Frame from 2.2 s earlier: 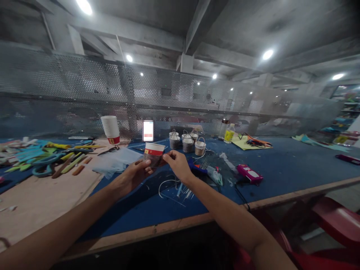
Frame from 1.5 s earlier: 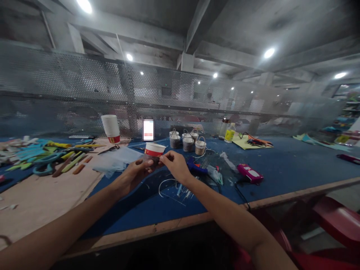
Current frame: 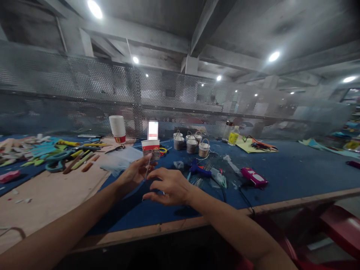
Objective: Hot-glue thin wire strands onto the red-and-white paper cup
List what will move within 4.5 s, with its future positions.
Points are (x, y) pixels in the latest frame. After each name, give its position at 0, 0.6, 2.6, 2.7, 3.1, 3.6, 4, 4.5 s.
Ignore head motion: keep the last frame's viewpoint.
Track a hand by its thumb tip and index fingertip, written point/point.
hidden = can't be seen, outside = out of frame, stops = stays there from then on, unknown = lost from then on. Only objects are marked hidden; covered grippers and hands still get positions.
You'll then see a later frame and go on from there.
blue hot glue gun: (200, 170) (195, 169) (177, 157) (176, 158) (174, 160) stops
thin wire strand: (148, 168) (148, 186) (151, 188) stops
right hand: (143, 198)/(152, 193) (193, 164)/(195, 161) (172, 165)/(175, 166) (172, 166)/(176, 168) (171, 167)/(181, 169) stops

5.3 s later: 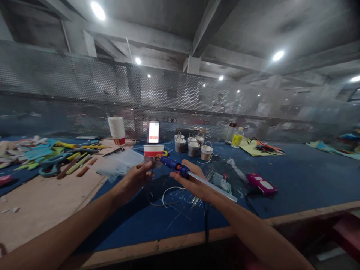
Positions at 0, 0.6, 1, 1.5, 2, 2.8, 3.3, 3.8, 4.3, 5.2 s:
blue hot glue gun: (175, 167) (177, 165) (178, 164) (179, 164) (180, 163) (184, 161) (197, 163) (193, 170) (205, 183) (205, 183)
thin wire strand: (148, 198) (149, 198) (149, 197) (149, 198) (148, 198) (148, 197) (148, 196) (148, 197) (156, 180) (168, 163)
left hand: (155, 163)/(160, 162) (153, 162)/(158, 161) (152, 161)/(159, 160) (150, 161)/(157, 159) (148, 160)/(156, 159) (145, 158)/(155, 157) (149, 161)/(156, 160) (157, 166)/(156, 160) (155, 164)/(153, 157) (155, 165)/(160, 159)
right hand: (172, 175)/(182, 178) (173, 173)/(184, 177) (174, 173)/(184, 176) (174, 172)/(184, 175) (174, 171)/(180, 173) (174, 168)/(178, 172) (201, 169)/(201, 161) (189, 171)/(191, 163) (155, 173)/(158, 172) (168, 161)/(170, 165)

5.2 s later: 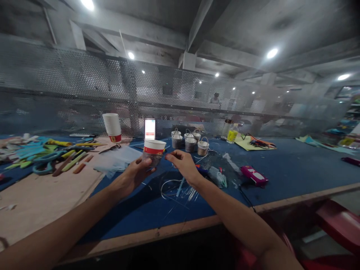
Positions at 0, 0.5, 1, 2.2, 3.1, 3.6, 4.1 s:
left hand: (153, 159)/(158, 154) (152, 160)/(159, 153) (151, 158)/(160, 157) (158, 163)/(161, 158) (156, 161)/(159, 157) (155, 163)/(160, 161) (155, 160)/(162, 158)

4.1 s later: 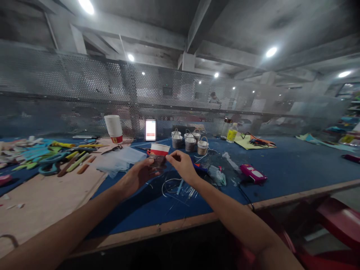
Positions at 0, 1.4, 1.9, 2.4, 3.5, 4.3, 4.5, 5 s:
red-and-white paper cup: (159, 154) hidden (150, 150) stops
blue hot glue gun: (200, 170) (200, 170) (188, 164) (190, 164) (171, 160) (173, 158) (171, 162) (170, 162)
thin wire strand: (166, 157) (150, 171) (150, 193) stops
right hand: (167, 156)/(169, 161) (153, 174)/(151, 168) (186, 158)/(187, 155) (194, 168)/(196, 163) (169, 167)/(178, 169) (171, 165)/(178, 168) (169, 168)/(175, 168) (170, 169)/(175, 170)

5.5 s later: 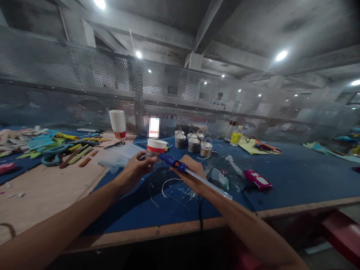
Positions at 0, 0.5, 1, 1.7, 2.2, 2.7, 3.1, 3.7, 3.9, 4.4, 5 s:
blue hot glue gun: (174, 163) (175, 162) (175, 162) (177, 162) (178, 161) (179, 160) (180, 159) (182, 154) (187, 152) (196, 162) (198, 171)
left hand: (158, 158)/(153, 155) (157, 158)/(154, 155) (157, 158)/(154, 155) (155, 158)/(153, 154) (155, 157)/(154, 153) (154, 155)/(156, 152) (153, 154)/(157, 150) (150, 153)/(153, 150) (151, 154)/(153, 150) (153, 154)/(151, 153) (158, 159)/(152, 152)
right hand: (173, 169)/(178, 170) (173, 169)/(180, 171) (174, 168)/(180, 171) (175, 167)/(181, 169) (176, 166)/(182, 169) (177, 165)/(184, 169) (178, 164)/(185, 169) (179, 160)/(182, 165) (183, 158)/(187, 152) (200, 167)/(200, 159) (179, 163)/(180, 156)

